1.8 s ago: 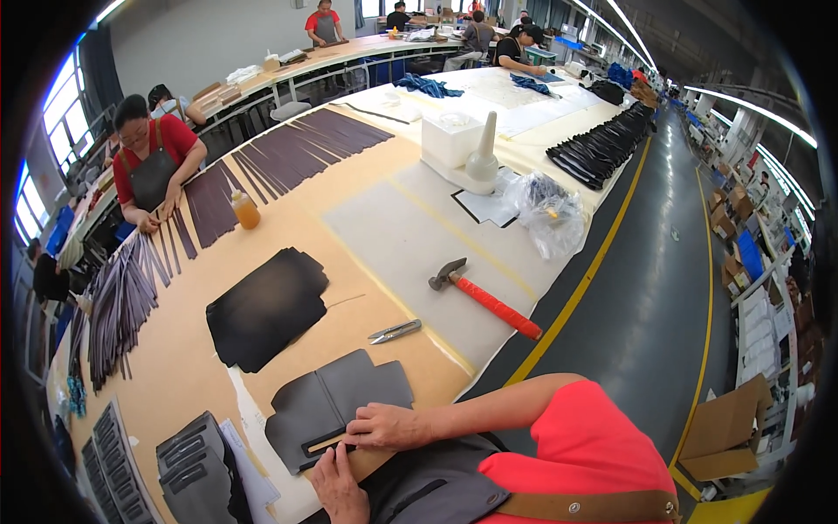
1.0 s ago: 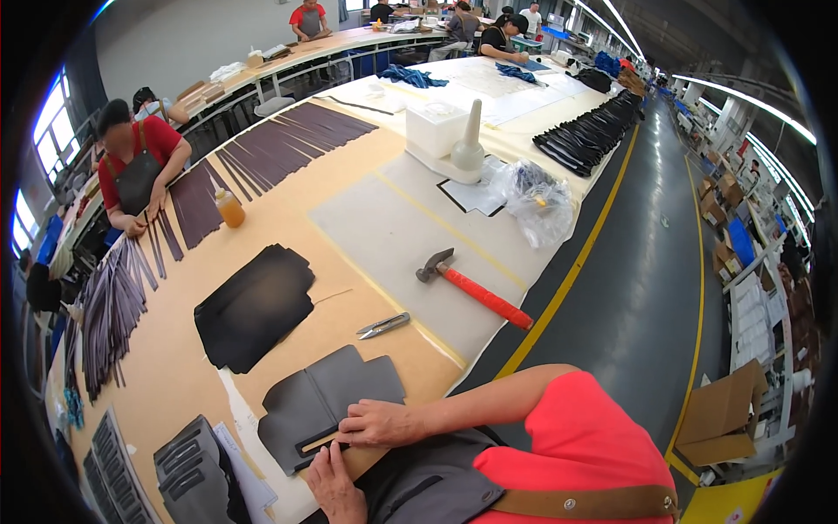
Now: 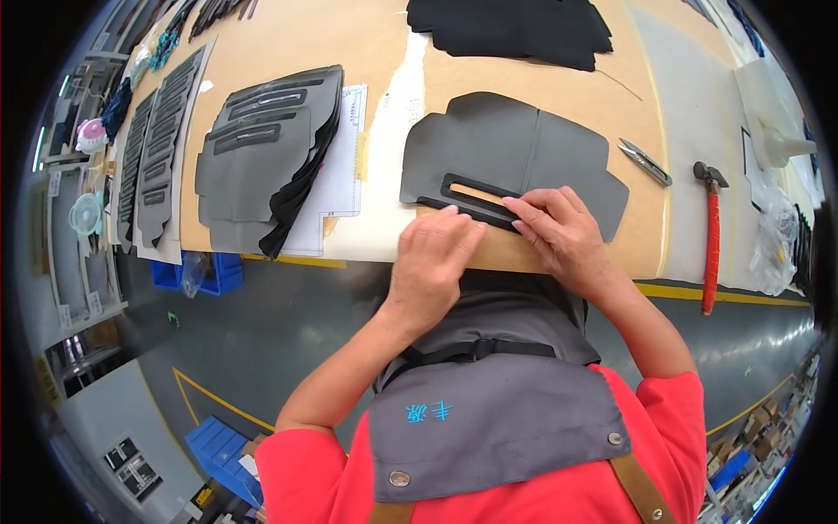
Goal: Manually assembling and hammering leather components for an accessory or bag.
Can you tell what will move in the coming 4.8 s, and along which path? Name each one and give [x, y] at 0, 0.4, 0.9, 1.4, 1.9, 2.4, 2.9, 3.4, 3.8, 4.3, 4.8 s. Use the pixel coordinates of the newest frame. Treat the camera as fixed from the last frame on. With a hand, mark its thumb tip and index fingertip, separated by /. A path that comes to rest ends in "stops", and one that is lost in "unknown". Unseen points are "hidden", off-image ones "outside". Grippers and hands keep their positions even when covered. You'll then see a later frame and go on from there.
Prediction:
metal thread snips: [646, 162] [646, 162] [646, 162] [646, 162] [647, 155] [590, 174] [509, 203] [512, 208] [512, 207] [609, 161] [649, 150]
left hand: [452, 251]/[481, 223] [442, 184]/[437, 180] [444, 193]/[432, 188] [451, 188]/[438, 185] [426, 171]/[400, 146] [431, 186]/[422, 173] [458, 191]/[458, 185] [463, 193]/[464, 186] [463, 197]/[465, 189] [463, 194]/[461, 174] [411, 191]/[394, 152]
right hand: [519, 225]/[512, 203] [480, 217]/[468, 195] [483, 219]/[470, 196] [490, 221]/[478, 195] [653, 167]/[655, 145] [558, 191]/[544, 166] [514, 216]/[520, 199] [512, 218]/[522, 205] [515, 219]/[524, 207] [605, 170]/[614, 158] [629, 155]/[648, 136]

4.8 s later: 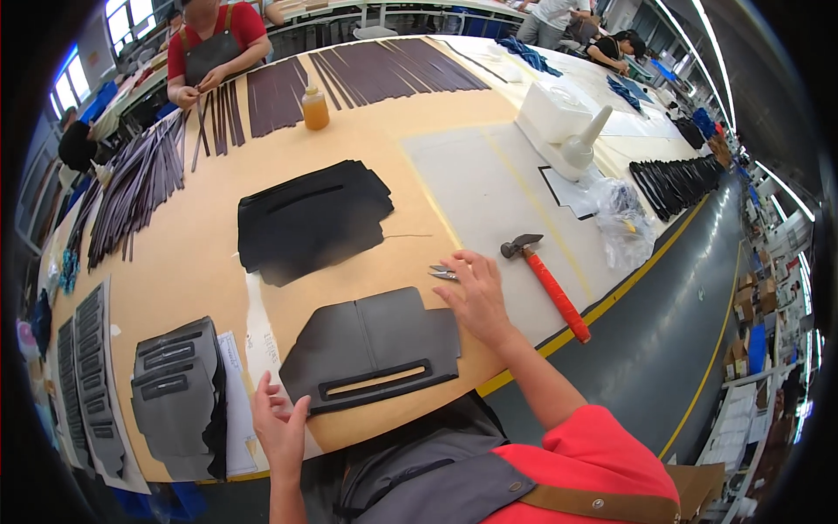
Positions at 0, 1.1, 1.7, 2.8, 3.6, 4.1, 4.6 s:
left hand: [297, 402]/[271, 378] [320, 410]/[314, 402] [314, 398]/[309, 391] [330, 396]/[318, 399] [326, 392]/[315, 390] [326, 392]/[316, 390] [320, 396]/[312, 392]

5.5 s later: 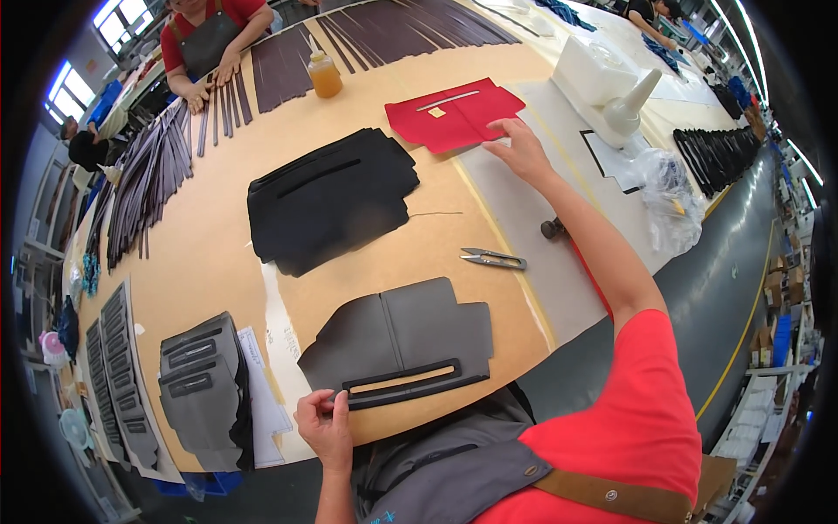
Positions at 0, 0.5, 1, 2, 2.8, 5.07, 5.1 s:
red leather panel with white backing: [454, 117] [438, 83] [450, 258] [441, 325] [415, 369] [421, 392] [421, 392]
left hand: [343, 395]/[329, 394] [339, 396]/[329, 396] [348, 331]/[387, 308] [406, 381]/[402, 358] [364, 389]/[356, 353] [373, 380]/[362, 359] [372, 380]/[362, 360]
right hand: [483, 140]/[488, 125] [481, 103]/[482, 100] [517, 159]/[493, 141] [498, 254]/[482, 239] [394, 328]/[377, 296] [403, 374]/[419, 366] [404, 374]/[419, 366]

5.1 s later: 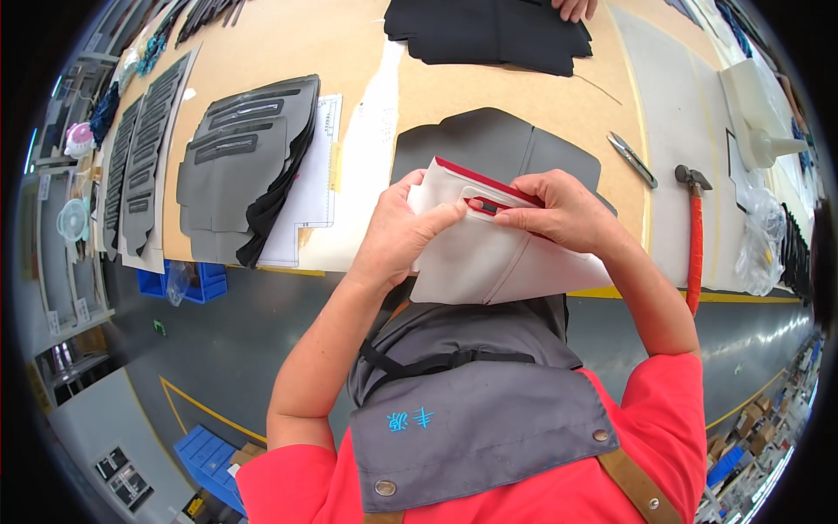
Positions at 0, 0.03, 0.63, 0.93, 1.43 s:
red leather panel with white backing: [508, 246] [508, 246] [479, 228] [473, 223] [474, 231]
left hand: [465, 206]/[456, 181] [463, 205]/[456, 182] [409, 183]/[402, 164] [398, 181]/[391, 162] [399, 191]/[391, 170]
right hand: [499, 217]/[513, 220] [499, 217]/[513, 220] [568, 232]/[563, 219] [566, 212]/[555, 195] [558, 207]/[552, 202]

